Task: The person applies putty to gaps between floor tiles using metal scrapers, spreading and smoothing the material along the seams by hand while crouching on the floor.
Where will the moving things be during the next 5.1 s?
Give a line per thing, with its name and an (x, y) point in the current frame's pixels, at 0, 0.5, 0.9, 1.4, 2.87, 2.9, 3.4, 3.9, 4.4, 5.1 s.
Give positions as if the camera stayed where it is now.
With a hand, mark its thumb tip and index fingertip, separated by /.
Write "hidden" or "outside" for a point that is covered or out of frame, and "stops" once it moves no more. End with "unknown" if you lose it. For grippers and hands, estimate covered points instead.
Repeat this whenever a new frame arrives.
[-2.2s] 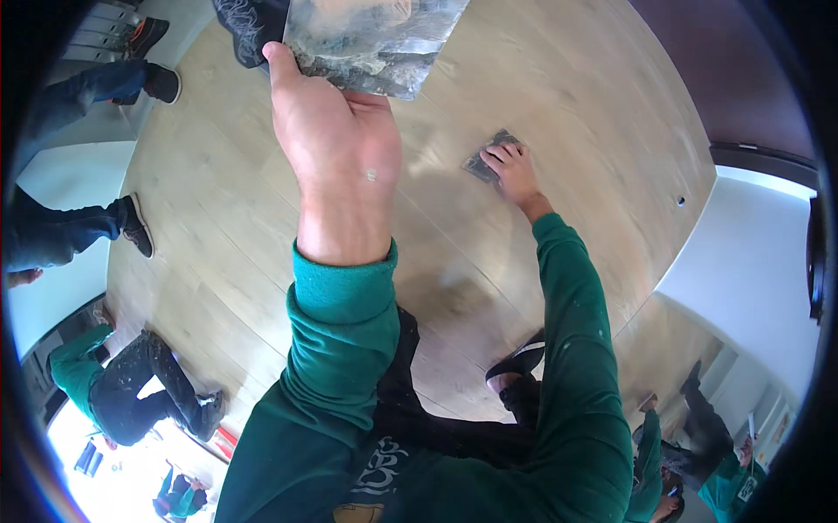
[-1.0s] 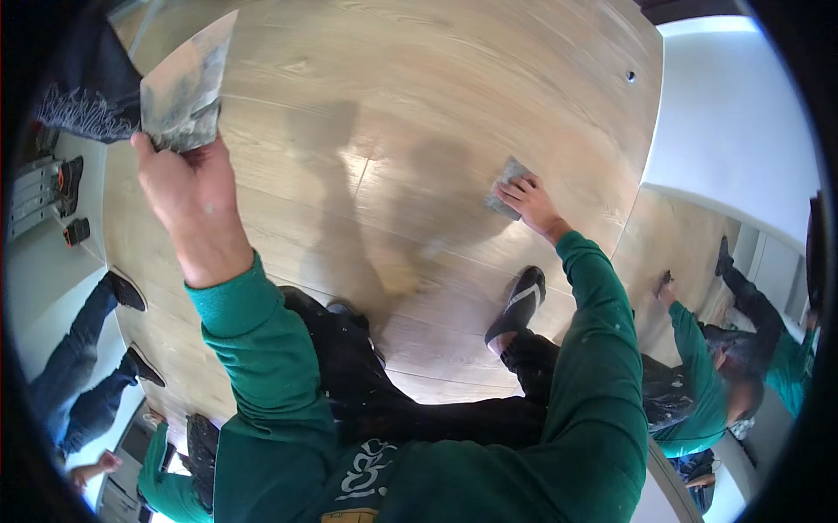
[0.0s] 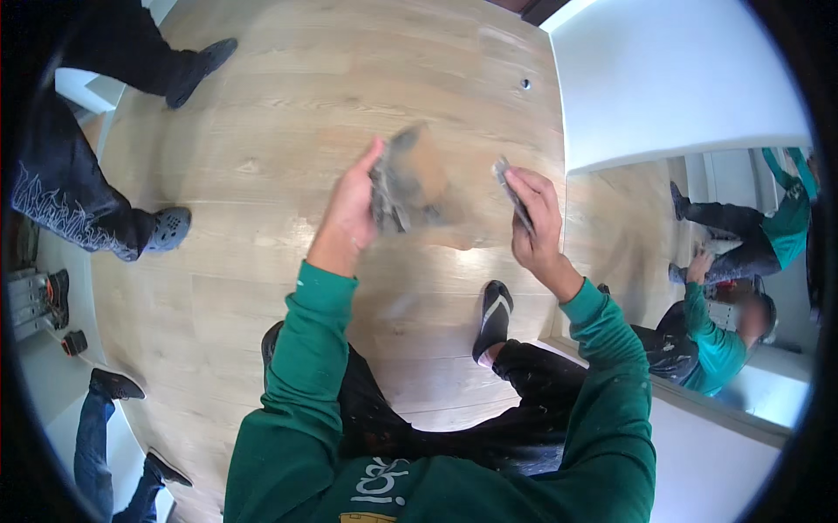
metal scraper loaded with putty: (412, 179) (385, 196) (262, 183) (296, 210) (197, 496) (197, 492) (153, 463) (183, 482) (231, 516) (152, 413)
dark metal scraper: (513, 196) (464, 226) (403, 259) (460, 198) (129, 406) (127, 407) (134, 394) (134, 406) (81, 323) (83, 196)
left hand: (372, 137)/(406, 145) (353, 145)/(381, 147) (231, 146)/(261, 130) (235, 196)/(280, 162) (200, 497)/(184, 497) (198, 493)/(185, 490) (158, 462)/(137, 455) (171, 487)/(169, 476) outside/(208, 510) (142, 432)/(141, 406)
right hand: (512, 211)/(505, 182) (491, 230)/(487, 208) (406, 271)/(412, 263) (472, 234)/(472, 197) (121, 374)/(120, 387) (119, 375)/(119, 388) (124, 363)/(124, 370) (121, 380)/(125, 384) (78, 313)/(86, 319) (86, 189)/(87, 188)

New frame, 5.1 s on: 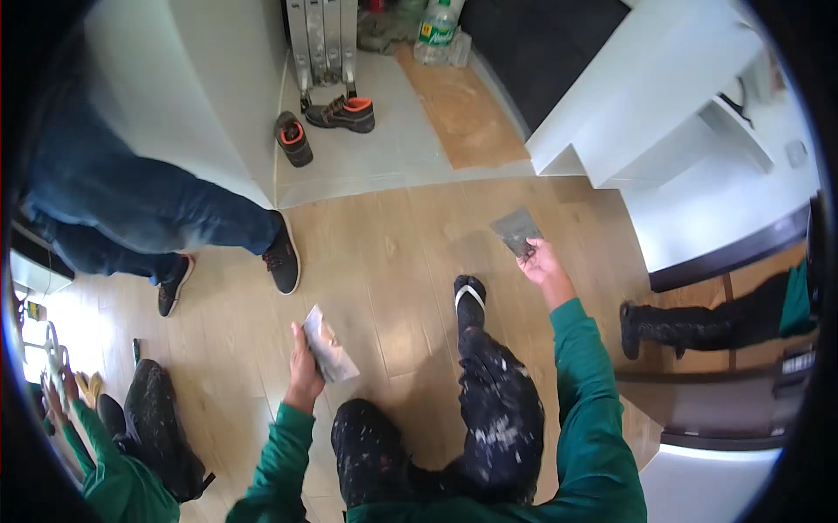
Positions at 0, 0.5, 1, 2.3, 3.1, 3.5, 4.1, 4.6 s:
metal scraper loaded with putty: (329, 346) (366, 224) (361, 240) (480, 140) (375, 354) (369, 408) (385, 454) (266, 427)
dark metal scraper: (519, 233) (499, 181) (486, 143) (519, 125) (553, 303) (506, 389) (471, 465) (439, 520)
left hand: (293, 328)/(321, 321) (348, 209)/(368, 218) (345, 216)/(357, 234) (457, 123)/(476, 131) (324, 293)/(386, 297) (295, 382)/(340, 368) (295, 447)/(344, 412) (241, 420)/(266, 401)
right hand: (527, 240)/(526, 238) (508, 187)/(509, 190) (491, 142)/(494, 146) (523, 132)/(524, 124) (572, 330)/(562, 318) (522, 386)/(505, 366) (426, 511)/(428, 495) (465, 519)/(443, 506)

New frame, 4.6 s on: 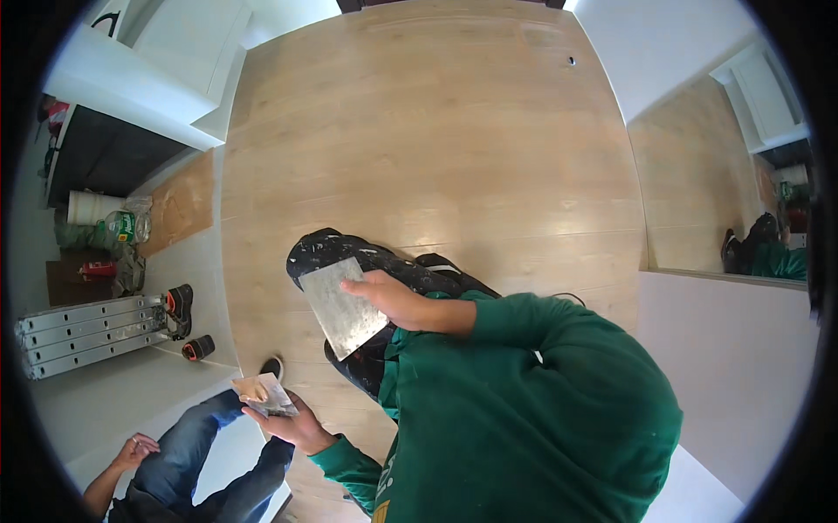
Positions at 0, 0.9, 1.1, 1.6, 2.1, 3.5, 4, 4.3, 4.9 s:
metal scraper loaded with putty: (264, 395) (268, 394) (270, 436) (295, 380) (301, 401) (274, 390) (275, 364) (235, 392) (245, 351)
dark metal scraper: (343, 306) (262, 402) (268, 433) (272, 264) (363, 161) (420, 179) (390, 181) (263, 328) (258, 255)
left hand: (247, 406)/(246, 388) (284, 415)/(266, 412) (281, 433)/(259, 438) (283, 394)/(281, 378) (286, 403)/(287, 389) (287, 387)/(260, 382) (246, 376)/(250, 355) (239, 435)/(227, 403) (233, 369)/(235, 346)
right hand: (343, 284)/(335, 297) (248, 384)/(250, 392) (251, 413)/(255, 422) (277, 248)/(269, 253) (364, 163)/(358, 157) (427, 180)/(418, 166) (390, 182)/(390, 177) (256, 298)/(249, 306) (255, 226)/(248, 241)

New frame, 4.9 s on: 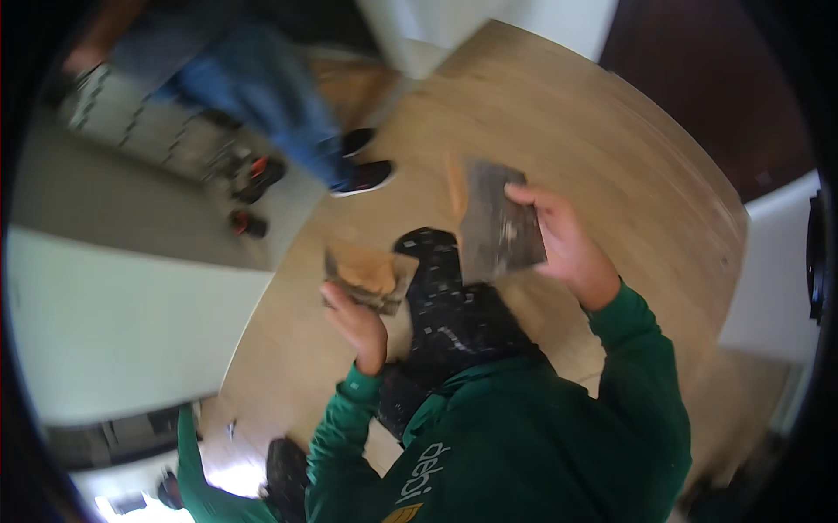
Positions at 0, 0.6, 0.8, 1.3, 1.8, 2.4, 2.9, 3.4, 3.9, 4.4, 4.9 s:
metal scraper loaded with putty: (369, 277) (426, 281) (432, 280) (450, 276) (447, 282) (451, 285) (457, 282) (458, 280) (439, 282) (420, 288) (276, 341)
dark metal scraper: (495, 218) (603, 247) (595, 256) (524, 180) (591, 228) (589, 212) (534, 189) (522, 179) (607, 245) (476, 265) (389, 293)
left hand: (343, 284)/(358, 263) (401, 261)/(419, 258) (407, 259)/(422, 255) (417, 257)/(438, 255) (412, 260)/(433, 259) (411, 267)/(432, 265) (416, 268)/(441, 266) (416, 266)/(442, 263) (408, 263)/(426, 259) (384, 266)/(414, 257) (236, 361)/(250, 325)
right hand: (520, 195)/(494, 197) (608, 256)/(610, 243) (595, 263)/(596, 250) (532, 195)/(518, 185) (595, 240)/(583, 231) (596, 220)/(583, 212) (540, 198)/(527, 190) (527, 189)/(515, 183) (606, 255)/(599, 248) (492, 292)/(469, 266) (405, 280)/(392, 261)

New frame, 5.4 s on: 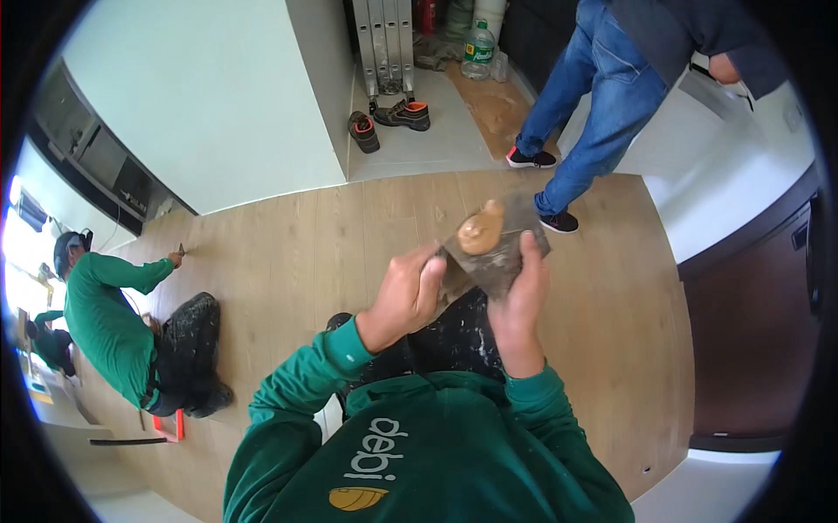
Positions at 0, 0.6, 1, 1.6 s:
metal scraper loaded with putty: (458, 268) (435, 271) (363, 240) (461, 248)
dark metal scraper: (498, 245) (472, 252) (487, 237) (594, 225)
left hand: (435, 250)/(434, 263) (401, 226)/(445, 228) (340, 262)/(348, 223) (434, 223)/(449, 219)
right hand: (530, 233)/(518, 217) (479, 282)/(468, 274) (519, 206)/(494, 204) (616, 226)/(601, 219)

